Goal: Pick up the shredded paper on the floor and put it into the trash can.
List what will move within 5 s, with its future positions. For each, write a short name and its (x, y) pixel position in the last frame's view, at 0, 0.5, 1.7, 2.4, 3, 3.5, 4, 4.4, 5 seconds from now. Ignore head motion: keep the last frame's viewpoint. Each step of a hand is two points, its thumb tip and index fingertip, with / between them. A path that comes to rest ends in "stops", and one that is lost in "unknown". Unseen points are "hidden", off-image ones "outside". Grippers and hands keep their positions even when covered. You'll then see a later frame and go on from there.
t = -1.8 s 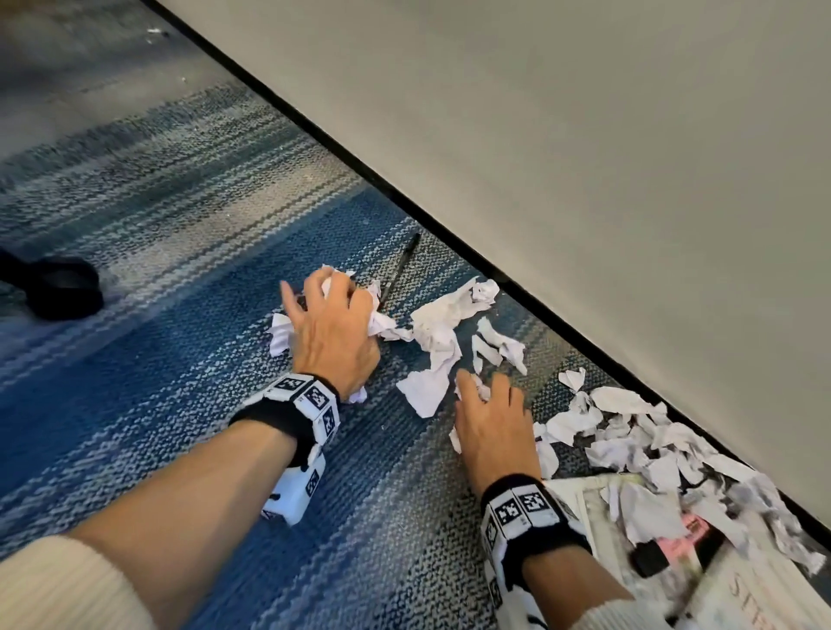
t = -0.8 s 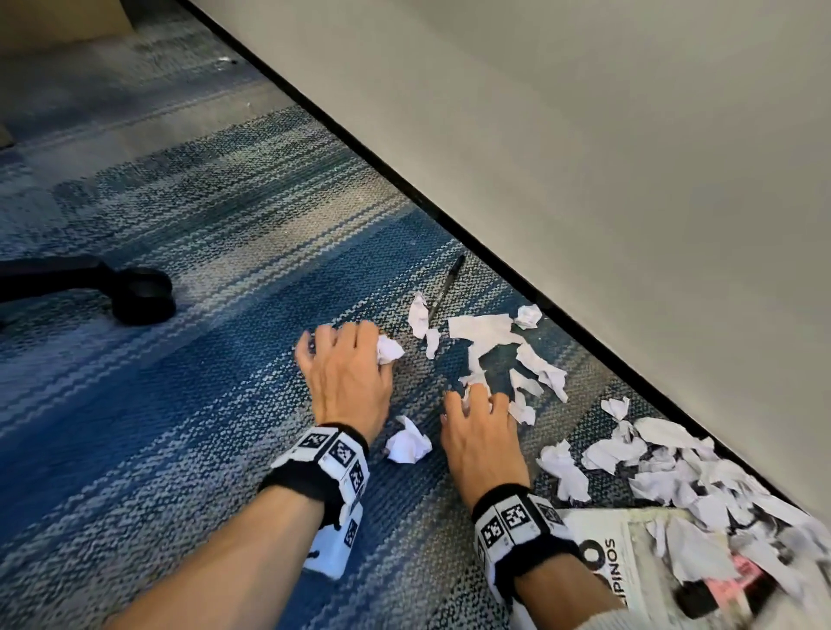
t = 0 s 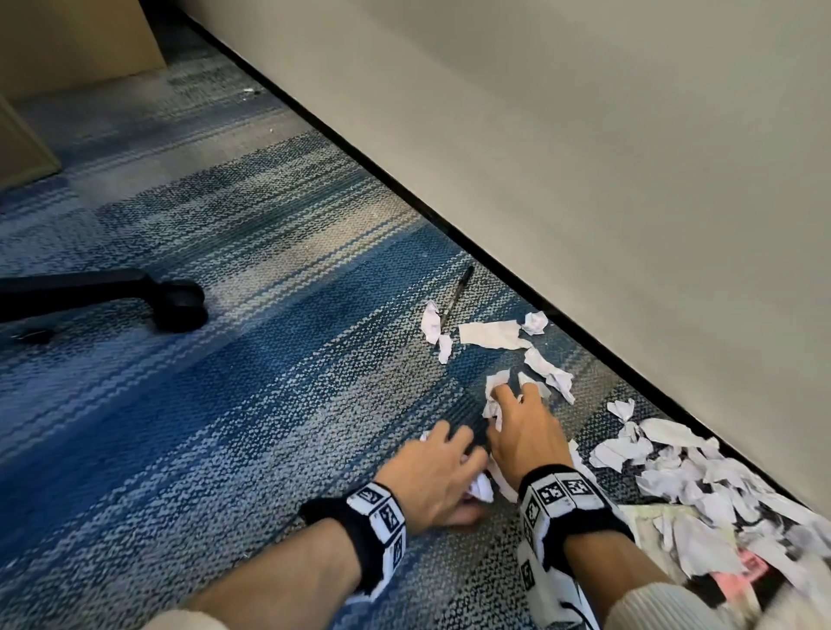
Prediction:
bunch of white paper scraps: (473, 483) (441, 336) outside hidden hidden hidden hidden hidden hidden
bunch of white paper scraps: (500, 400) (503, 435) outside hidden hidden hidden hidden hidden hidden
left hand: (485, 502)/(476, 449) (428, 335)/(430, 305) outside unknown
right hand: (485, 420)/(497, 390) (481, 440)/(499, 415) outside unknown

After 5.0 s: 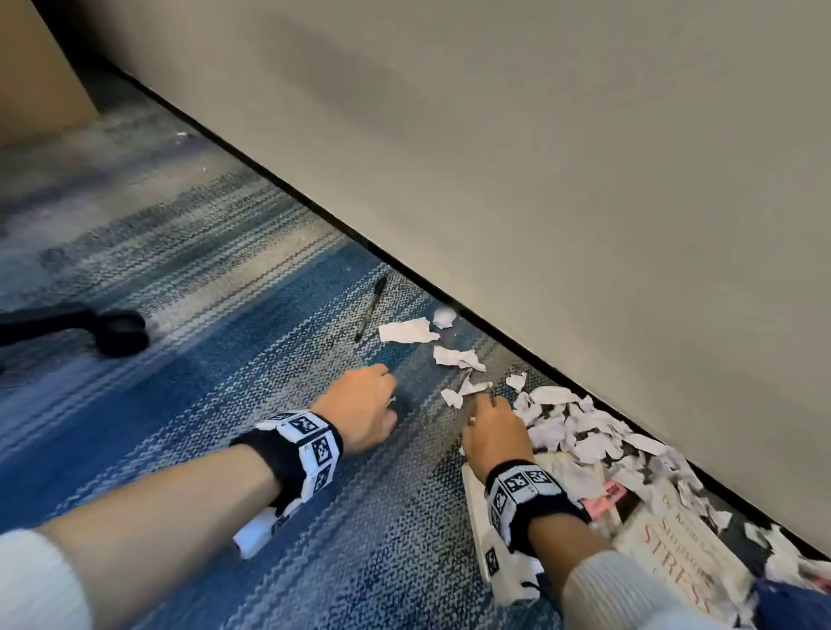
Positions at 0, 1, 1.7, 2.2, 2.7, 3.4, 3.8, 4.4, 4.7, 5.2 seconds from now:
bunch of torn white paper: (408, 331) (449, 317) (461, 400) (498, 385) (538, 434) (544, 408) (548, 394) (588, 441) (552, 429) (537, 468)
bunch of crumpled white paper: (571, 426) (571, 426) (571, 426) (571, 417) (581, 422) (594, 426) (642, 461) (604, 503) (582, 522) (616, 545)
left hand: (389, 405)/(382, 397) (440, 310)/(443, 302) (468, 407)/(453, 387) (486, 386)/(490, 379) (533, 426)/(535, 410) (547, 425)/(518, 415) (583, 399)/(543, 368) (583, 468)/(594, 447) (577, 447)/(553, 436) (539, 496)/(537, 477)
right hand: (468, 421)/(473, 407) (472, 365)/(472, 362) (470, 436)/(472, 420) (561, 408)/(567, 407) (546, 423)/(593, 410) (607, 408)/(612, 436) (624, 464)/(625, 465) (548, 523)/(596, 471) (567, 541)/(588, 503) (610, 553)/(610, 514)

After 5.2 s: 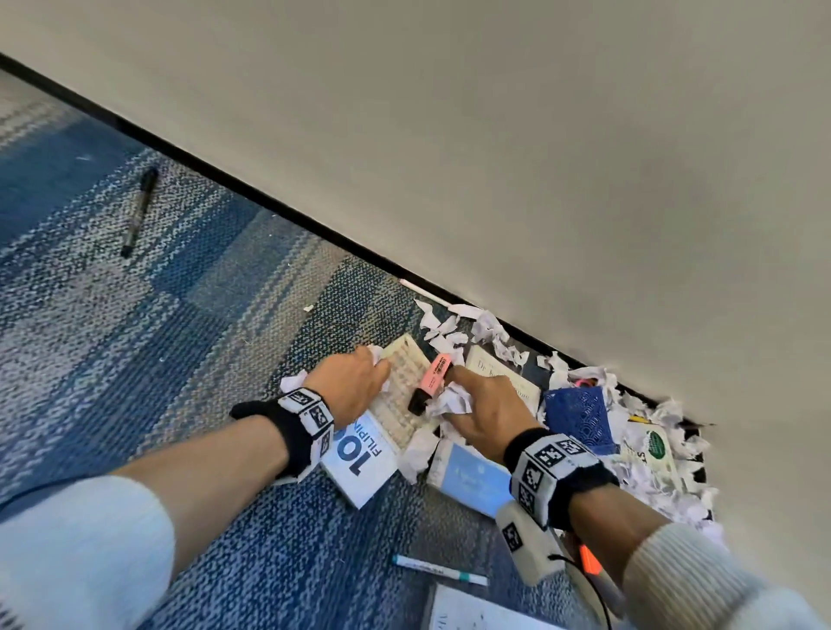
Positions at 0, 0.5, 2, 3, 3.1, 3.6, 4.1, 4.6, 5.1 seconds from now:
bunch of torn white paper: (378, 357) (427, 444) (306, 307) (583, 430) (662, 508) hidden hidden hidden hidden
bunch of crumpled white paper: (449, 401) (502, 433) (407, 403) outside outside hidden hidden hidden hidden
left hand: (380, 381)/(378, 365) (426, 472)/(434, 438) (301, 311)/(299, 306) (564, 451)/(567, 443) (640, 538)/(642, 522) unknown
right hand: (443, 409)/(441, 378) (487, 435)/(502, 430) (398, 402)/(410, 390) (661, 620)/outside outside unknown

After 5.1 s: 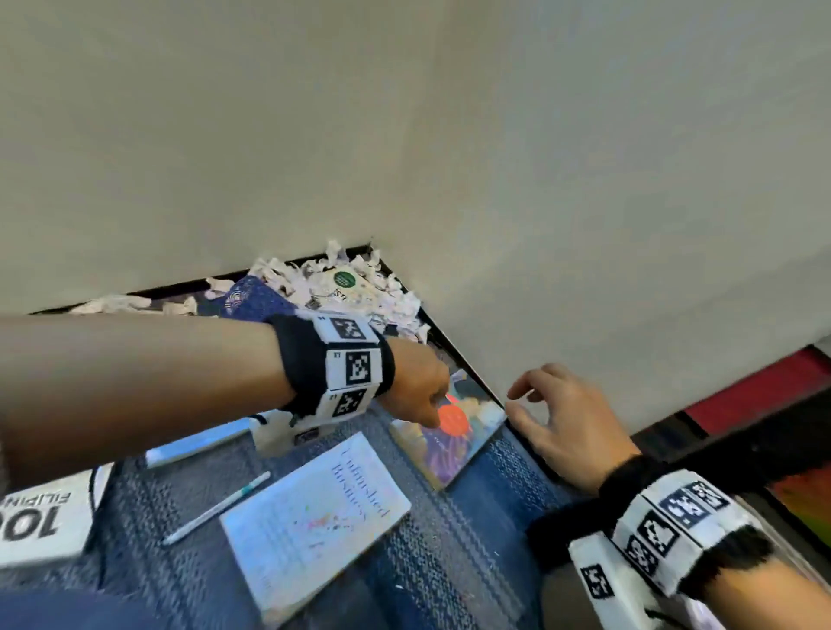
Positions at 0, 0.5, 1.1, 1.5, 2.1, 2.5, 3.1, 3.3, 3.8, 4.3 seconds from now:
wad of white paper shreds: (94, 331) (94, 331) (94, 331) (94, 331) (108, 317) (85, 315) (118, 320) (105, 316) (168, 294) (284, 270)
wad of crumpled paper shreds: (237, 348) (237, 348) (237, 348) (231, 343) (245, 350) (202, 296) (167, 302) (172, 320) (226, 266) (387, 302)
left hand: (439, 419)/(415, 408) (292, 364)/(283, 377) (148, 376)/(126, 389) (135, 329)/(122, 334) (108, 361)/(118, 321) (87, 305)/(41, 308) (93, 330)/(97, 313) (82, 331)/(84, 321) (152, 293)/(156, 290) (307, 274)/(251, 285)
right hand: (506, 408)/(511, 405) (371, 375)/(379, 367) (321, 334)/(320, 323) (266, 361)/(230, 330) (251, 356)/(235, 351) (160, 291)/(190, 304) (143, 283)/(144, 275) (156, 317)/(170, 305) (207, 250)/(210, 266) (386, 288)/(372, 285)

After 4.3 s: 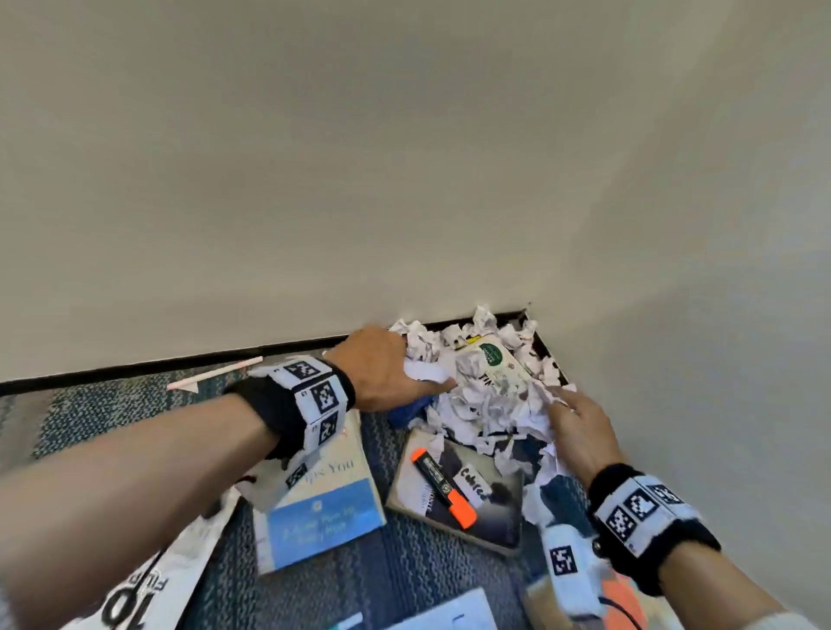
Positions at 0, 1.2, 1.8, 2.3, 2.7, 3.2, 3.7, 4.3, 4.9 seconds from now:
wad of white paper shreds: (426, 366) (484, 415) (524, 421) (508, 409) (517, 400) (813, 546) hidden hidden hidden
wad of crumpled paper shreds: (543, 405) (569, 450) (537, 429) (552, 436) (527, 370) (815, 600) hidden hidden hidden
left hand: (455, 383)/(386, 383) (497, 445)/(487, 440) (518, 419)/(516, 404) (505, 408)/(481, 395) (513, 406)/(484, 383) (781, 538)/(746, 520) unknown
right hand: (552, 402)/(531, 390) (565, 440)/(577, 442) (538, 442)/(539, 411) (541, 444)/(545, 430) (517, 379)/(521, 366) (742, 577)/(761, 583) unknown

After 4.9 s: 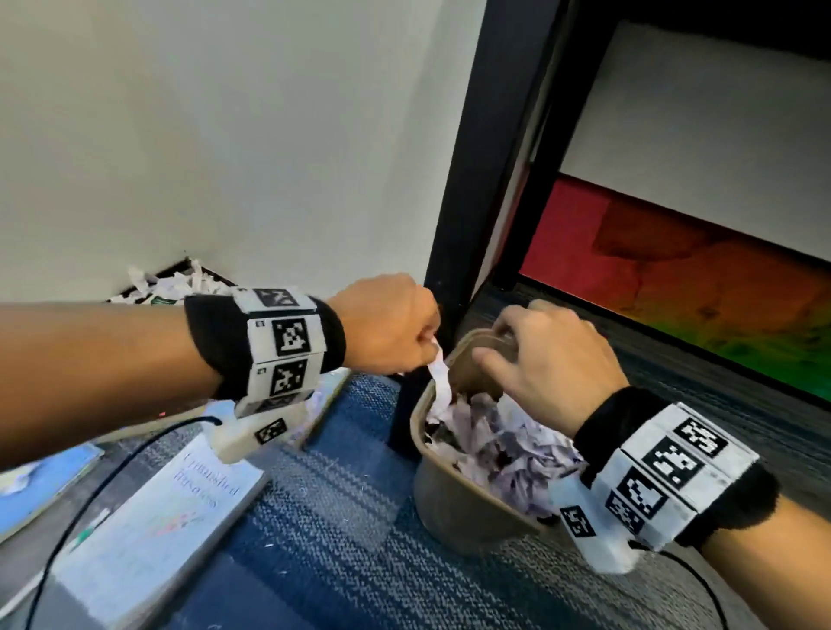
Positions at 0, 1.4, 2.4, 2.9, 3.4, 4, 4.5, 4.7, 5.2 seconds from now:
handful of white paper scraps: (232, 307) (232, 307) (232, 307) (234, 304) (214, 288) (225, 293) (205, 282) (219, 279) (200, 281)
left hand: (433, 343)/(406, 346) (174, 353)/(172, 339) (202, 336)/(205, 332) (154, 330)/(154, 314) (133, 357)/(137, 355) (156, 330)/(155, 320) (156, 333)/(124, 313) (151, 326)/(129, 309) (180, 307)/(173, 321)
right hand: (470, 347)/(494, 338) (250, 356)/(250, 357) (280, 326)/(278, 324) (234, 313)/(238, 305) (216, 290)/(215, 279) (216, 288)/(230, 293) (208, 297)/(202, 291) (205, 294)/(212, 294) (195, 270)/(195, 262)

